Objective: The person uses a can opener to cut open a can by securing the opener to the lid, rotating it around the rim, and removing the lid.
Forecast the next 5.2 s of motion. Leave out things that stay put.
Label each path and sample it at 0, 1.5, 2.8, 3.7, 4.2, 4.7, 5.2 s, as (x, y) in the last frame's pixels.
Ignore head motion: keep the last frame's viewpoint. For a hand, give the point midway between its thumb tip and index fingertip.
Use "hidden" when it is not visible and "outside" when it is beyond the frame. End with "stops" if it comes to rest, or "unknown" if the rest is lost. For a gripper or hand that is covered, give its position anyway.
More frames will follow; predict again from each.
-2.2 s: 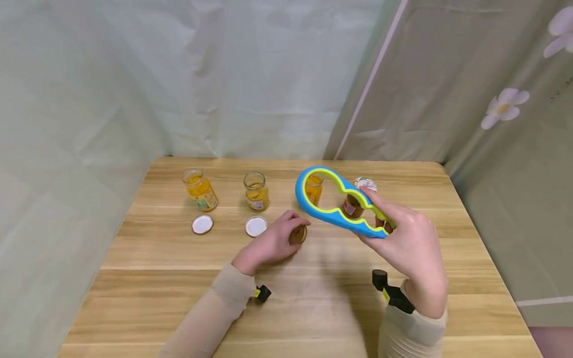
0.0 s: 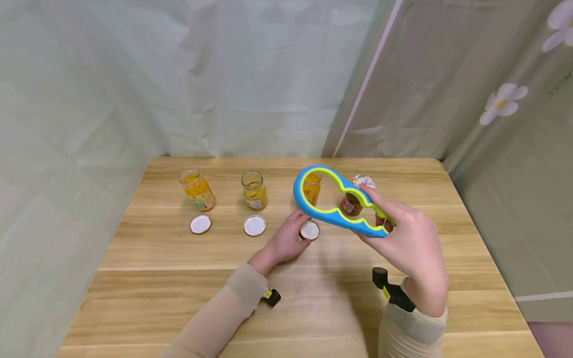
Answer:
blue and green jar opener: (343, 203) (357, 197) (412, 190) (386, 199) (362, 208) (356, 205) (354, 207)
glass jar of brown sauce: (353, 202) (353, 202) (360, 197) (362, 215) (354, 223) (349, 222) (347, 222)
white patterned jar lid: (364, 183) (364, 183) (363, 185) (376, 204) (367, 209) (361, 206) (359, 207)
left hand: (302, 229) (314, 222) (349, 194) (361, 212) (354, 218) (351, 217) (349, 218)
right hand: (350, 209) (361, 205) (411, 201) (390, 208) (367, 214) stops

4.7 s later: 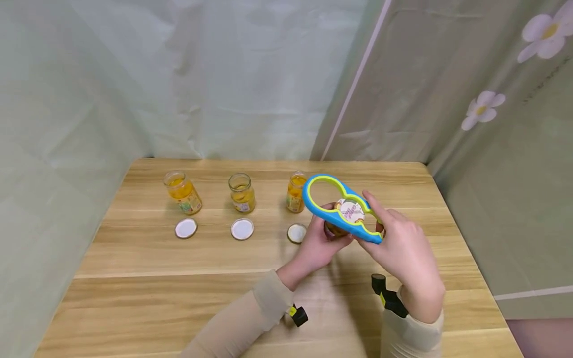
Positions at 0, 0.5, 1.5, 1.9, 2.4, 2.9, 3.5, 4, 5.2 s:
blue and green jar opener: (345, 209) (343, 210) (348, 214) (349, 223) (347, 225) (363, 213) (374, 206) (376, 203) (381, 202)
glass jar of brown sauce: (338, 226) (336, 226) (341, 230) (343, 239) (341, 242) (348, 237) (352, 230) (352, 203) (351, 193)
white patterned jar lid: (350, 211) (349, 212) (354, 216) (356, 226) (354, 227) (372, 216) (382, 210) (387, 208) (392, 209)
left hand: (340, 220) (338, 221) (341, 227) (346, 236) (343, 240) (346, 239) (345, 231) (342, 201) (337, 195)
right hand: (351, 215) (352, 216) (358, 220) (358, 226) (356, 228) (373, 219) (378, 214) (381, 213) (387, 211)

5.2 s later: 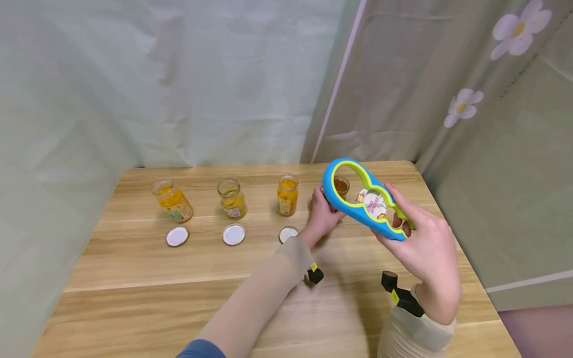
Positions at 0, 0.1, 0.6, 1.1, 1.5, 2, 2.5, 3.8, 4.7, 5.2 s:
blue and green jar opener: (365, 200) (364, 201) (362, 202) (343, 207) (323, 221) (317, 230) (317, 233) (360, 200) (357, 202) (398, 182)
white patterned jar lid: (373, 205) (373, 205) (368, 206) (350, 210) (332, 224) (326, 232) (326, 234) (339, 237) stops
left hand: (326, 196) (325, 196) (323, 204) (312, 216) (309, 224) (313, 224) (312, 225) (336, 238) (339, 236) (293, 258)
right hand: (371, 208) (370, 209) (366, 210) (350, 214) (333, 224) (325, 230) (325, 232) (369, 208) (366, 210) (395, 193)

